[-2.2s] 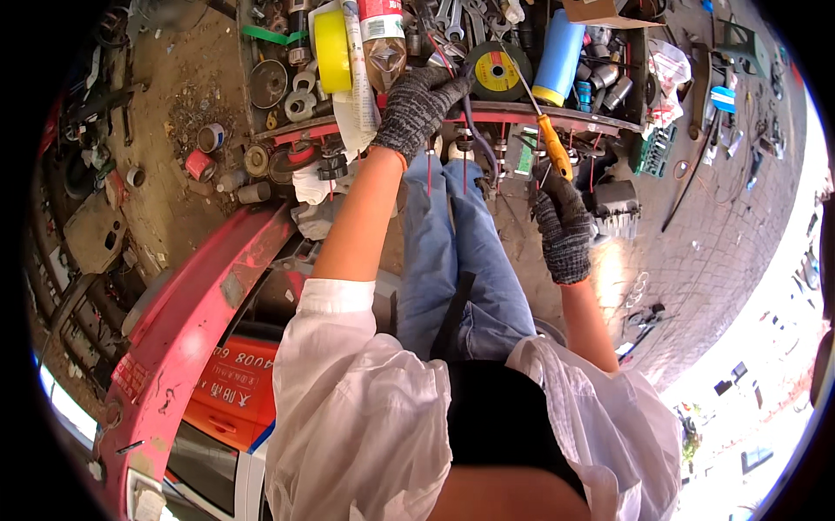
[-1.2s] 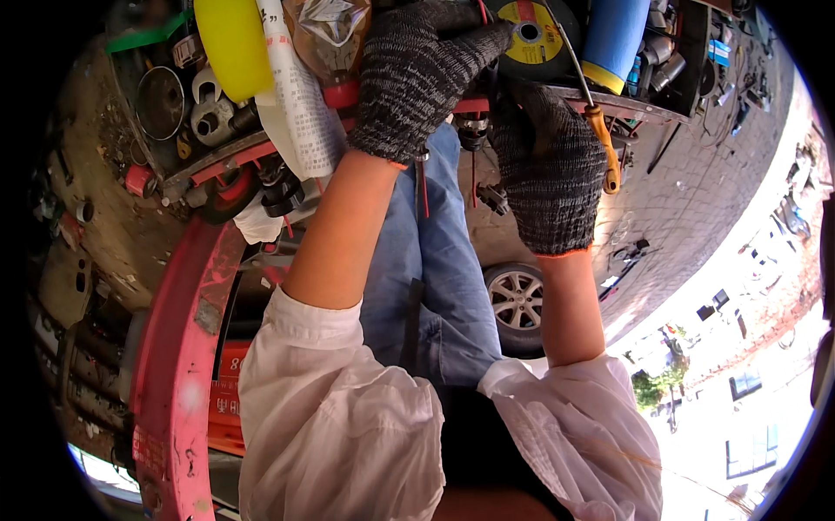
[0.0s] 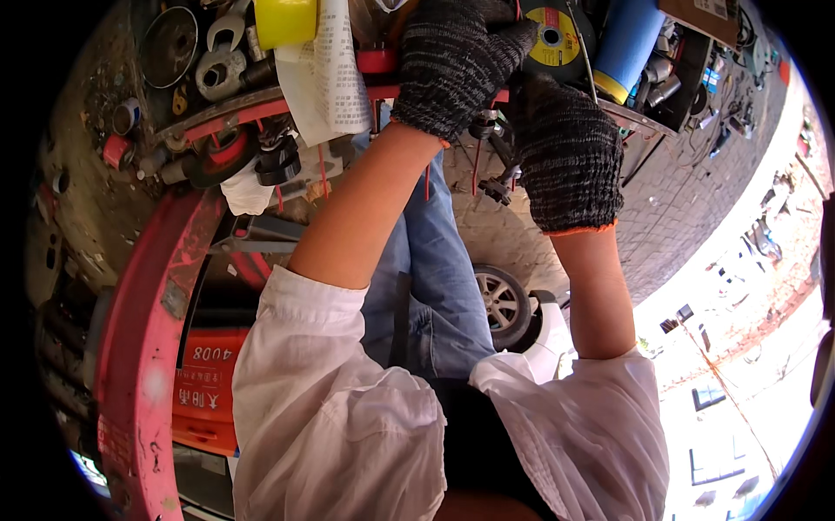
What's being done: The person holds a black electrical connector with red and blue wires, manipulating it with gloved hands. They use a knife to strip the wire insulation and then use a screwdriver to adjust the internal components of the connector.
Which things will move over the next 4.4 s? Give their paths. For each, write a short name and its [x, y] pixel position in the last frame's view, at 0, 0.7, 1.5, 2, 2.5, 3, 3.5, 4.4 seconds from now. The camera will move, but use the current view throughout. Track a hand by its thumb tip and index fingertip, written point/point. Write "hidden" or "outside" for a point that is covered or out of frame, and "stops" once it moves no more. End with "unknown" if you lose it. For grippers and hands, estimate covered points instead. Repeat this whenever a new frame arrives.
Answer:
black wire insulation sleeve: [514, 86] [514, 89] [500, 97] [499, 93] [500, 91] [498, 85] [501, 78] [504, 83]
left hand: [532, 26]/[514, 20] [533, 27]/[512, 19] [536, 9]/[525, 5] [514, 44]/[500, 30] [509, 38]/[501, 19] [516, 54]/[508, 32] [510, 40]/[496, 14] [509, 30]/[493, 12]
right hand: [516, 107]/[521, 87] [522, 111]/[530, 97] [511, 105]/[517, 79] [508, 103]/[509, 79] [506, 115]/[508, 91] [497, 129]/[497, 113] [506, 120]/[511, 93] [513, 107]/[521, 78]

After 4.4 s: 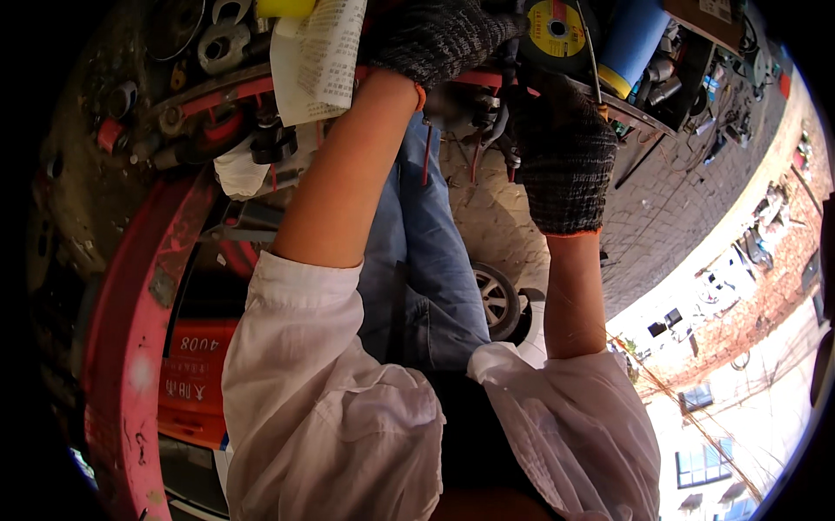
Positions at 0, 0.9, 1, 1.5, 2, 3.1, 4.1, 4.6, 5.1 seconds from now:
black electrical connector with wires: [519, 10] [518, 11] [518, 11] [517, 12] hidden [537, 14] stops
black wire insulation sleeve: [509, 72] [510, 69] [509, 66] [508, 74] [506, 81] [535, 78] [526, 81] stops
left hand: [516, 21]/[501, 3] [511, 20]/outside [512, 20]/outside [513, 20]/[495, 1] [511, 21]/[494, 2] outside [544, 35]/[527, 22] stops
right hand: [517, 96]/[526, 67] [510, 90]/[515, 74] [509, 94]/[513, 75] [508, 114]/[516, 95] [494, 141]/[504, 112] [495, 143]/[501, 117] [533, 97]/[545, 72] [535, 96]/[541, 75] [523, 119]/[532, 98]

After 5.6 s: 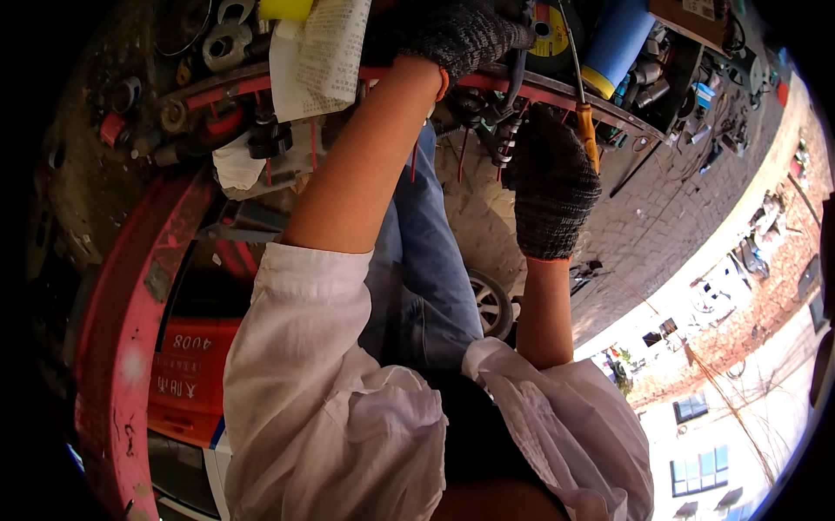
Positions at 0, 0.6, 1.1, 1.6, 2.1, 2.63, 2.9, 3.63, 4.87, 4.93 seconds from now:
black electrical connector with wires: [528, 13] [530, 15] [531, 11] outside outside [569, 4] [575, 22] [379, 48] outside outside
black wire insulation sleeve: [515, 78] [515, 77] [515, 78] [503, 74] [493, 78] [519, 100] [522, 145] [417, 163] [755, 137] [746, 188]
left hand: [526, 41]/[509, 23] [521, 39]/[505, 22] [532, 44]/[512, 27] [514, 27]/[507, 7] [500, 105]/[487, 84] [466, 186]/[461, 155] [437, 209]/[461, 201] [396, 175]/[407, 119] outside outside
right hand: [522, 130]/[533, 108] [519, 94]/[525, 76] [502, 132]/[512, 109] [573, 94]/[578, 76] [549, 98]/[563, 75] [501, 129]/[496, 125] [515, 149]/[494, 147] [434, 189]/[424, 163] [738, 65]/[738, 63] [742, 121]/[742, 120]

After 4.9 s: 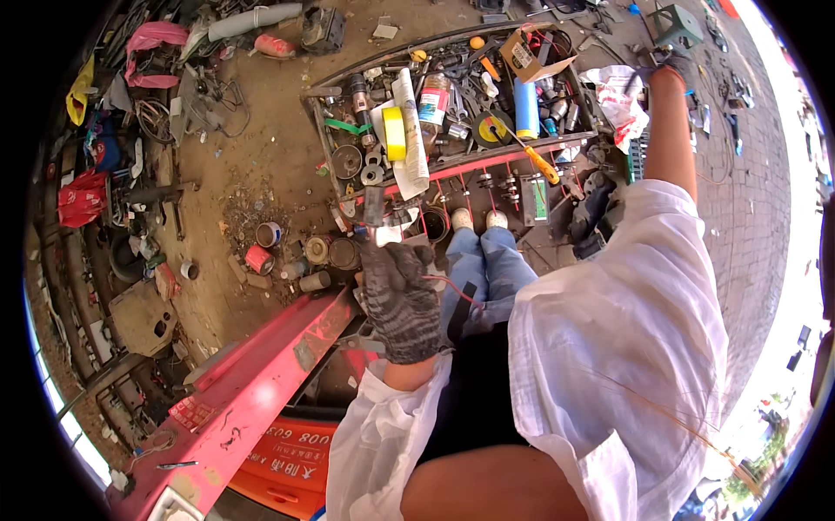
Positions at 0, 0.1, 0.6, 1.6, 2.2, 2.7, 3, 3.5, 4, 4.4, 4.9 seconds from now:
black electrical connector with wires: [378, 221] [344, 217] [377, 206] [393, 227] [403, 222] [423, 198] [440, 202] [457, 186] [467, 191] [462, 176] [471, 158]
black wire insulation sleeve: [642, 72] [679, 106] hidden hidden hidden hidden hidden hidden hidden hidden hidden
left hand: [370, 243]/[390, 266] [337, 243]/[358, 272] [314, 185]/[330, 222] [357, 222]/[363, 199] [389, 216]/[388, 199] [445, 212]/[447, 202] [433, 189]/[436, 182] [440, 185]/[443, 182] [444, 177]/[454, 176] [448, 167]/[457, 166] [458, 147]/[458, 142]
right hand: [589, 51]/[596, 47] [630, 74]/[638, 73] [634, 194]/[657, 178] [502, 274]/[484, 257] [496, 271]/[487, 263] [481, 254]/[472, 225] [485, 228]/[481, 223] [500, 214]/[502, 200] [510, 208]/[502, 219] [495, 199]/[495, 189] [494, 142]/[503, 133]

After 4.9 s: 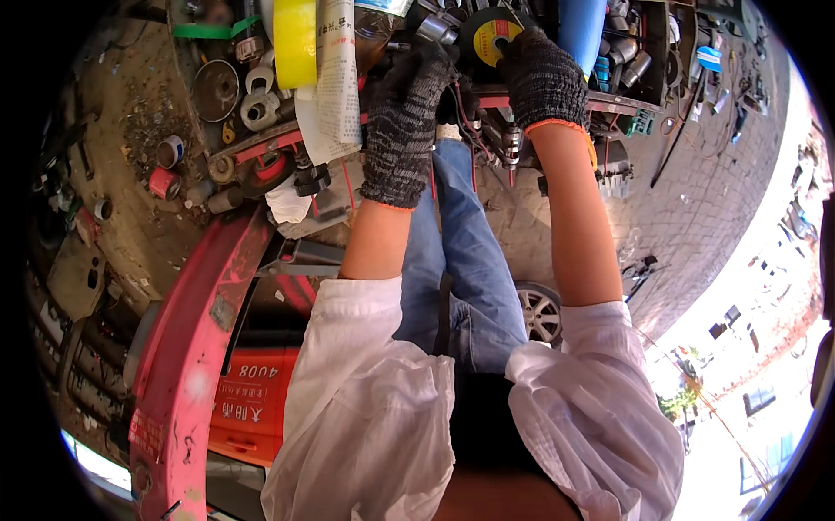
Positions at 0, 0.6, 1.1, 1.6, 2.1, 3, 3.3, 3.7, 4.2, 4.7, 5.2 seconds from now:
small knife blade: [504, 49] [472, 91] [467, 93] [467, 92] [461, 92] [461, 93] [462, 97] [461, 96] [459, 104] hidden hidden
left hand: [435, 67]/[436, 51] [460, 69]/[440, 44] [453, 71]/[446, 50] [453, 68]/[440, 49] stops
right hand: [497, 59]/[516, 47] [481, 123]/[485, 95] [474, 125]/[472, 94] [469, 123]/[470, 90] [467, 118]/[463, 94] [464, 122]/[462, 96] [463, 128]/[463, 93] [463, 130]/[465, 96] [463, 133]/[463, 106] [461, 118]/[456, 88] [463, 118]/[455, 85]

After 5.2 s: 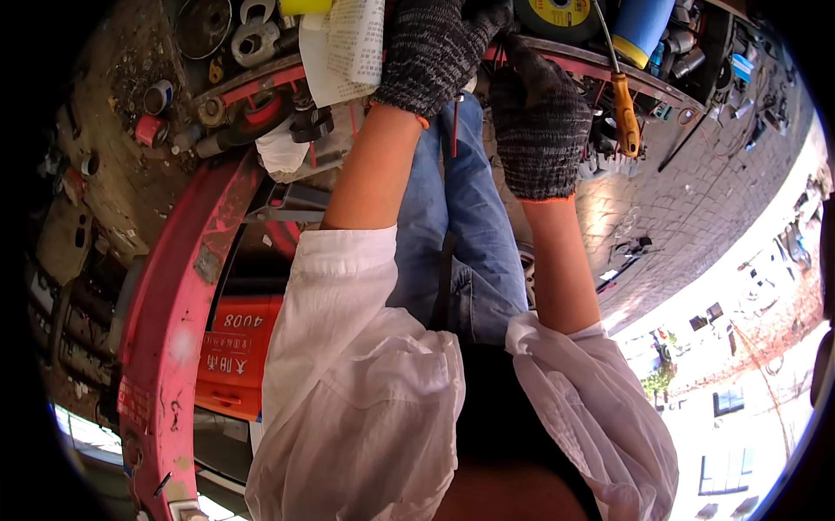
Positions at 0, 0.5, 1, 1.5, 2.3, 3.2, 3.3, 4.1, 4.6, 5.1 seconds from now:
left hand: [500, 9]/outside [502, 11]/outside [500, 10]/outside [500, 12]/outside [498, 13]/outside [500, 8]/outside [501, 8]/outside [502, 6]/outside outside outside
right hand: [504, 71]/[501, 33] [502, 68]/[505, 30] [503, 70]/[504, 36] [501, 69]/[503, 39] [502, 79]/[506, 45] [487, 84]/[499, 60] [489, 84]/[501, 61] [477, 98]/[480, 75] [502, 97]/[515, 67] [507, 71]/[519, 38]

